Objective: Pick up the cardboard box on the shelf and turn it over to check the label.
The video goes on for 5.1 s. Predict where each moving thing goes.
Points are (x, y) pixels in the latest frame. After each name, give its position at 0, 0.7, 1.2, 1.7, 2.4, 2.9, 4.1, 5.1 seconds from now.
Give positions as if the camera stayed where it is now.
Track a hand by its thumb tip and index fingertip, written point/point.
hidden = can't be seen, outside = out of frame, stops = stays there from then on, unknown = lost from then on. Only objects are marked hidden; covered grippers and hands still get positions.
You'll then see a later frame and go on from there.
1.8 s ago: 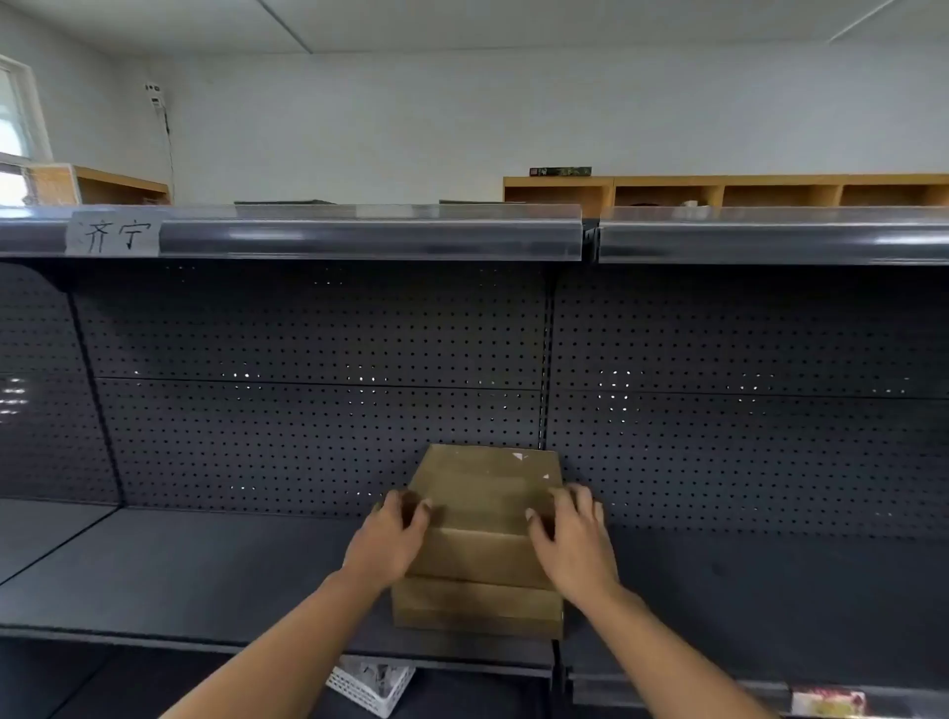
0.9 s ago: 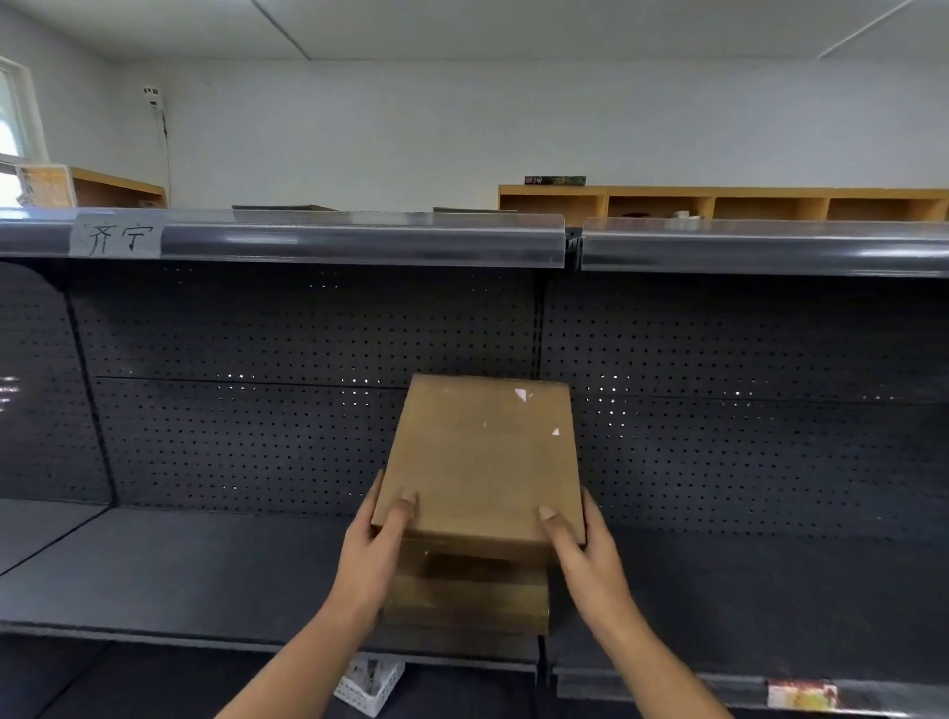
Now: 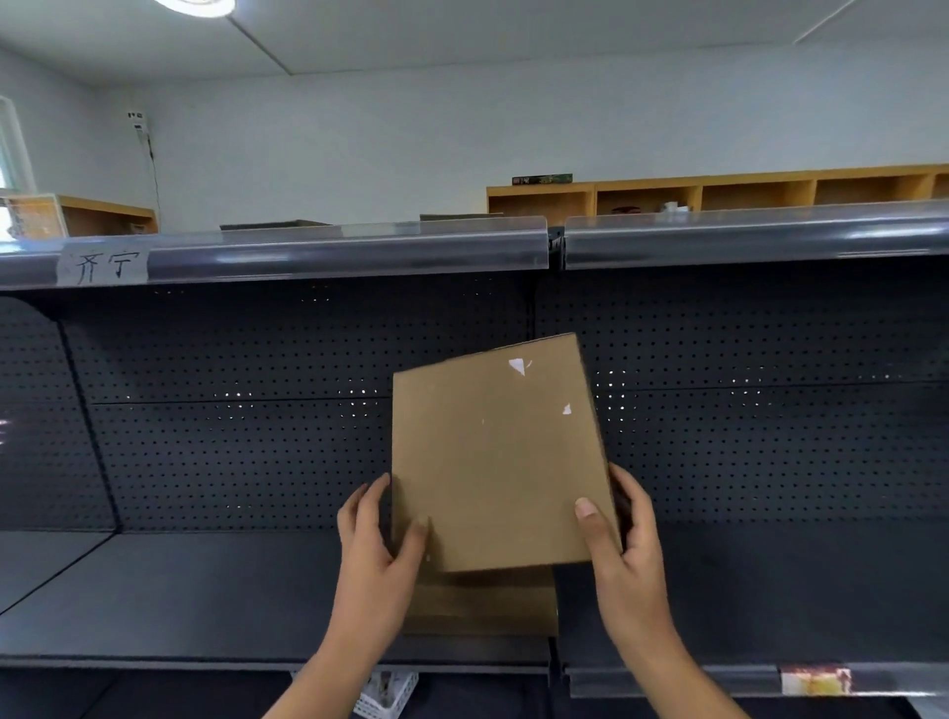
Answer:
cardboard box labeled 济宁: (500, 457) (451, 426) (458, 428) (464, 417) (492, 441) (502, 442) (480, 460) (468, 431)
left hand: (424, 518)/(397, 475) (508, 502)/(430, 445) (482, 493)/(372, 428) (360, 465)/(367, 426) (393, 371)/(371, 328) (451, 377)/(450, 350) (397, 366)/(384, 354) (367, 453)/(356, 421)
right hand: (580, 499)/(600, 464) (498, 539)/(518, 466) (501, 573)/(478, 508) (549, 496)/(560, 449) (589, 518)/(603, 471) (613, 417)/(615, 383) (601, 449)/(601, 411) (583, 472)/(578, 451)

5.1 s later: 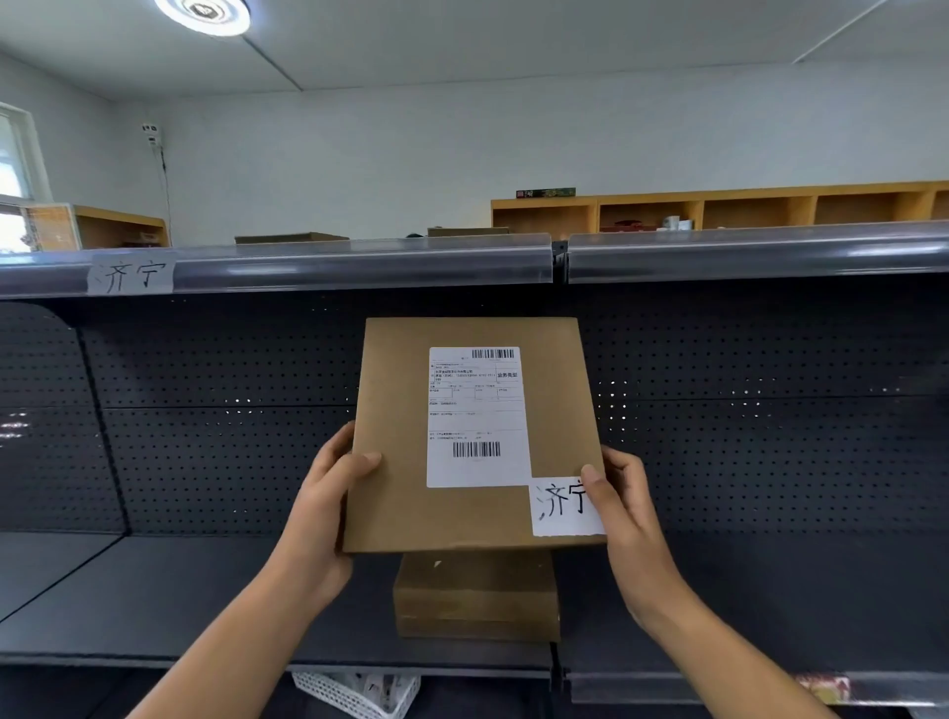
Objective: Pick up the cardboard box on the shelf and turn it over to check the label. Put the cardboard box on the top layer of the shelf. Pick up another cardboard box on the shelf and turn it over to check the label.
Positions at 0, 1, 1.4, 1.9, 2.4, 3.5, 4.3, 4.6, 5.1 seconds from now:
cardboard box labeled 济宁: (474, 436) (61, 451) outside (76, 166) (168, 205) (183, 218) stops
cardboard box labeled 汶上: (476, 594) (476, 594) (476, 594) (476, 594) (476, 594) (476, 594) (476, 594) (476, 594) (481, 538)
left hand: (379, 456)/(367, 425) outside outside outside (88, 155)/(89, 177) (100, 223)/(107, 215) (349, 474)/(350, 462) (406, 528)/(400, 517) (442, 551)/(420, 570)
right hand: (584, 477)/(580, 457) (202, 433)/(229, 418) (30, 290)/(65, 270) (150, 116)/(179, 156) (217, 150)/(251, 201) (258, 204)/(252, 193) (467, 460)/(458, 445) (517, 523)/(515, 506) (539, 554)/(553, 566)

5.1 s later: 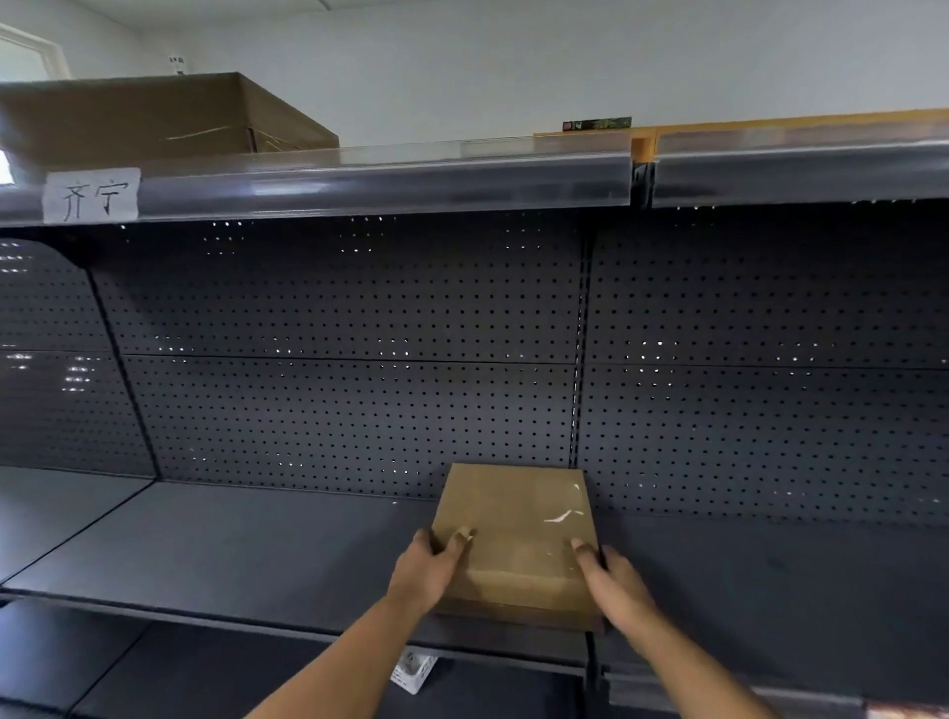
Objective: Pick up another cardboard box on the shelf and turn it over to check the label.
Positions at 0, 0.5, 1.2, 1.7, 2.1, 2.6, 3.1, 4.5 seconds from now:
cardboard box labeled 汶上: (516, 541) (518, 492) (518, 434) (515, 451) (541, 461) (544, 452) (513, 429) (543, 490)
left hand: (469, 528)/(444, 545) (469, 496)/(442, 492) (438, 454)/(429, 424) (416, 458)/(422, 442) (450, 505)/(422, 457) (583, 575)/(539, 463) (560, 555)/(437, 415) (395, 324)/(403, 317)
right hand: (580, 540)/(594, 550) (588, 498)/(602, 488) (633, 467)/(636, 427) (615, 492)/(645, 433) (587, 485)/(664, 417) (593, 532)/(596, 474) (553, 581)/(526, 502) (693, 507)/(681, 430)

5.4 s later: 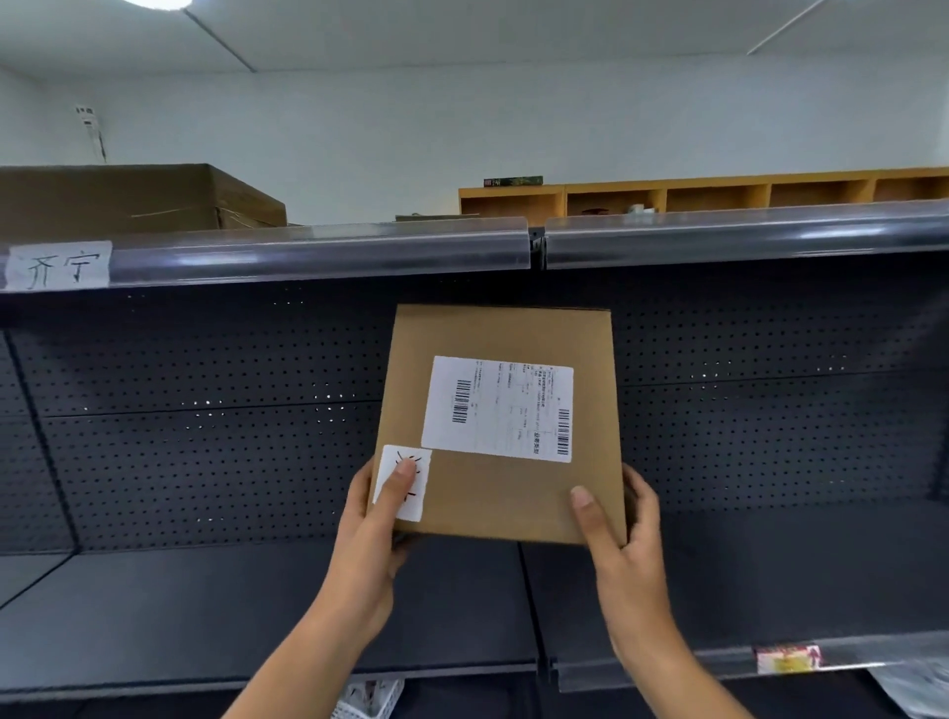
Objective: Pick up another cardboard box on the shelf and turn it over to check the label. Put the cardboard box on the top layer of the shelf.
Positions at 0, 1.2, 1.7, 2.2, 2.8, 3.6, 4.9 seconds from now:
cardboard box labeled 汶上: (503, 424) (467, 432) (484, 447) (487, 429) (473, 437) (458, 448) (870, 456)
left hand: (414, 467)/(408, 454) (343, 467)/(366, 467) (388, 467)/(383, 453) (379, 477)/(382, 451) (367, 488)/(363, 469) (355, 492)/(359, 455) (776, 485)/(684, 415)
right hand: (576, 496)/(609, 458) (568, 457)/(597, 414) (596, 484)/(592, 445) (653, 474)/(636, 429) (658, 486)/(631, 437) (587, 491)/(584, 441) outside

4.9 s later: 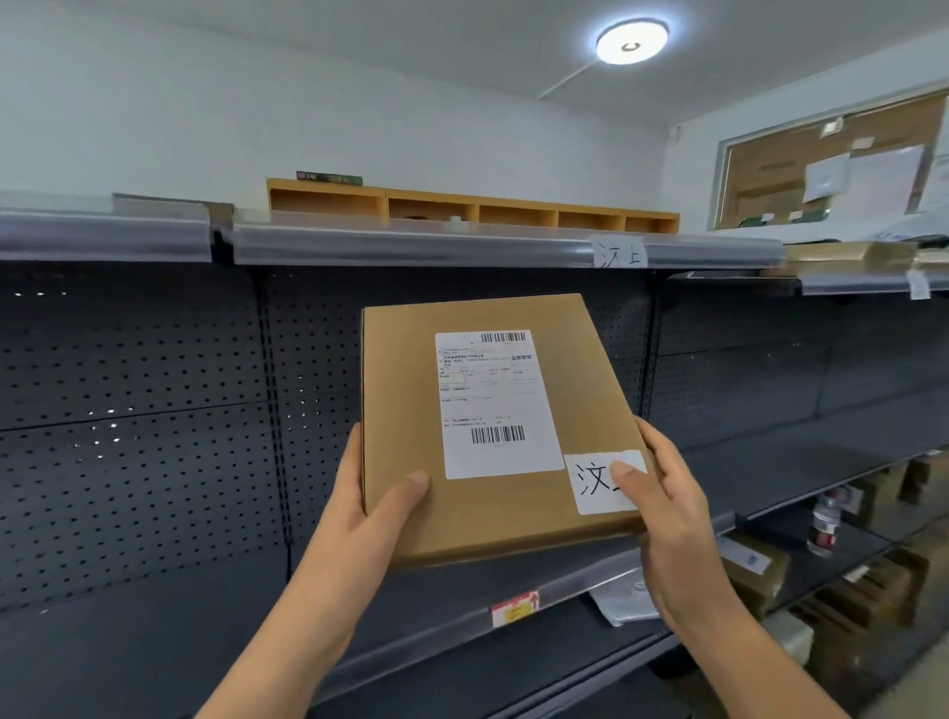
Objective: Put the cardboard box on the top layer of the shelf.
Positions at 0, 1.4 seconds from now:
cardboard box labeled 汶上: (497, 428) (583, 165)
left hand: (422, 463)/(368, 408) (548, 85)/(522, 132)
right hand: (612, 463)/(616, 418) (663, 124)/(646, 167)

